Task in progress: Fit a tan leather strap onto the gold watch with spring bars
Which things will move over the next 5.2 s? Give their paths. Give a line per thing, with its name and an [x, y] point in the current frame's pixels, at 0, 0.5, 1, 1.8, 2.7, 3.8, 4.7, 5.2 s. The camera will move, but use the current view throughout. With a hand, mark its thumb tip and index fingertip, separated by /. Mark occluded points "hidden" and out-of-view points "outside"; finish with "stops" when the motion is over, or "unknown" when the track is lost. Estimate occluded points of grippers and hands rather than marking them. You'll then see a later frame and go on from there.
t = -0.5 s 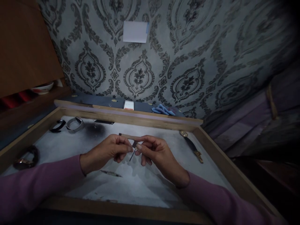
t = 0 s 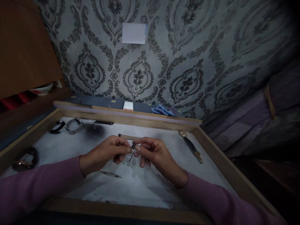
tan leather strap half with buckle: [135, 146] [134, 147] [135, 148] [131, 156] [132, 161] [138, 162] [140, 164] [140, 164]
slim metal spring bar tool: [110, 174] [110, 174] [110, 174] [110, 174] [110, 174] [135, 158] [141, 154] [140, 156]
left hand: [134, 150]/[129, 154] [133, 150]/[130, 155] [129, 149]/[132, 154] [129, 154]/[125, 157] [107, 175]/[110, 176] [137, 159]/[132, 159] [126, 153]/[127, 156] [124, 154]/[126, 156]
right hand: [134, 147]/[132, 144] [134, 147]/[133, 146] [134, 147]/[134, 145] [129, 155]/[131, 152] [131, 160]/[133, 162] [136, 157]/[132, 155] [137, 152]/[137, 155] [136, 152]/[138, 154]

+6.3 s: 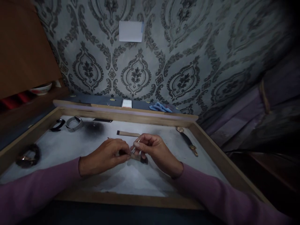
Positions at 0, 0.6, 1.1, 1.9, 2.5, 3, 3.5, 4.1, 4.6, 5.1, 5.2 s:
left hand: [130, 156]/[127, 159] [130, 152]/[125, 159] [128, 149]/[125, 156] [122, 150]/[123, 154] [125, 152]/[125, 156] [127, 153]/[125, 157] [128, 154]/[124, 160] [132, 155]/[127, 157] [132, 155]/[126, 152] [131, 156]/[128, 155] [132, 157]/[128, 154]
right hand: [133, 143]/[136, 148] [138, 137]/[135, 144] [130, 154]/[132, 161] [133, 154]/[137, 159] stops

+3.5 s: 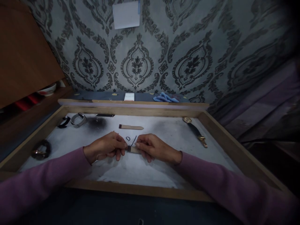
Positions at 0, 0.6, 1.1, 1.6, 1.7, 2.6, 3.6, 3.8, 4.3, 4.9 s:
tan leather strap half with buckle: [135, 150] [135, 151] [135, 150] [136, 150] [136, 150] [141, 150] stops
left hand: [130, 146]/[124, 153] [133, 148]/[128, 150] [133, 148]/[127, 145] [132, 149]/[129, 147] [133, 149]/[129, 147] [136, 148]/[131, 143] stops

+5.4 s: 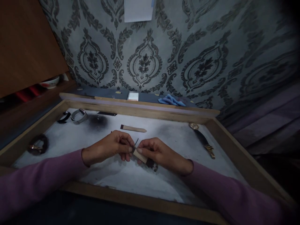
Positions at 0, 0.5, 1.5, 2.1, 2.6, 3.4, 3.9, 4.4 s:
tan leather strap half with buckle: [142, 158] [142, 157] [141, 154] [140, 152] [141, 150] [139, 152] stops
round gold watch case: hidden hidden [115, 136] [120, 137] [125, 141] stops
left hand: [136, 152]/[134, 149] [133, 140]/[131, 142] [116, 139]/[114, 133] [126, 138]/[121, 138] [132, 143]/[130, 144] [131, 147]/[129, 146] [129, 152]/[128, 148] [130, 151]/[128, 148]
right hand: [134, 150]/[137, 157] [133, 148]/[138, 154] [134, 147]/[139, 152] [133, 144]/[138, 150] [136, 141]/[138, 148] [134, 143]/[138, 151] [134, 145]/[138, 152] [134, 147]/[138, 153]

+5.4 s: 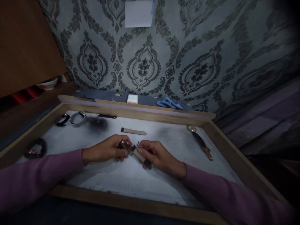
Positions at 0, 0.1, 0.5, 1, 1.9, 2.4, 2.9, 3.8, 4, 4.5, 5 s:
right hand: [136, 149]/[139, 156] [135, 149]/[140, 156] [136, 150]/[140, 156] [137, 150]/[139, 157] [137, 152]/[138, 159] [138, 153]/[138, 160] [138, 153]/[138, 161] [134, 152]/[131, 156] [134, 152]/[132, 158] [132, 150]/[133, 153] [132, 147]/[130, 145]

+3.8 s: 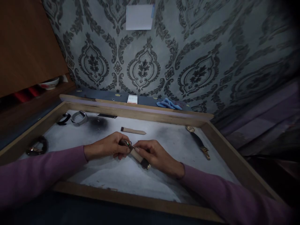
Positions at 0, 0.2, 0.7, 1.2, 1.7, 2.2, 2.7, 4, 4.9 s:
right hand: [133, 150]/[130, 155] [134, 150]/[132, 156] [132, 148]/[132, 151] [132, 145]/[130, 144] [132, 146]/[133, 148] stops

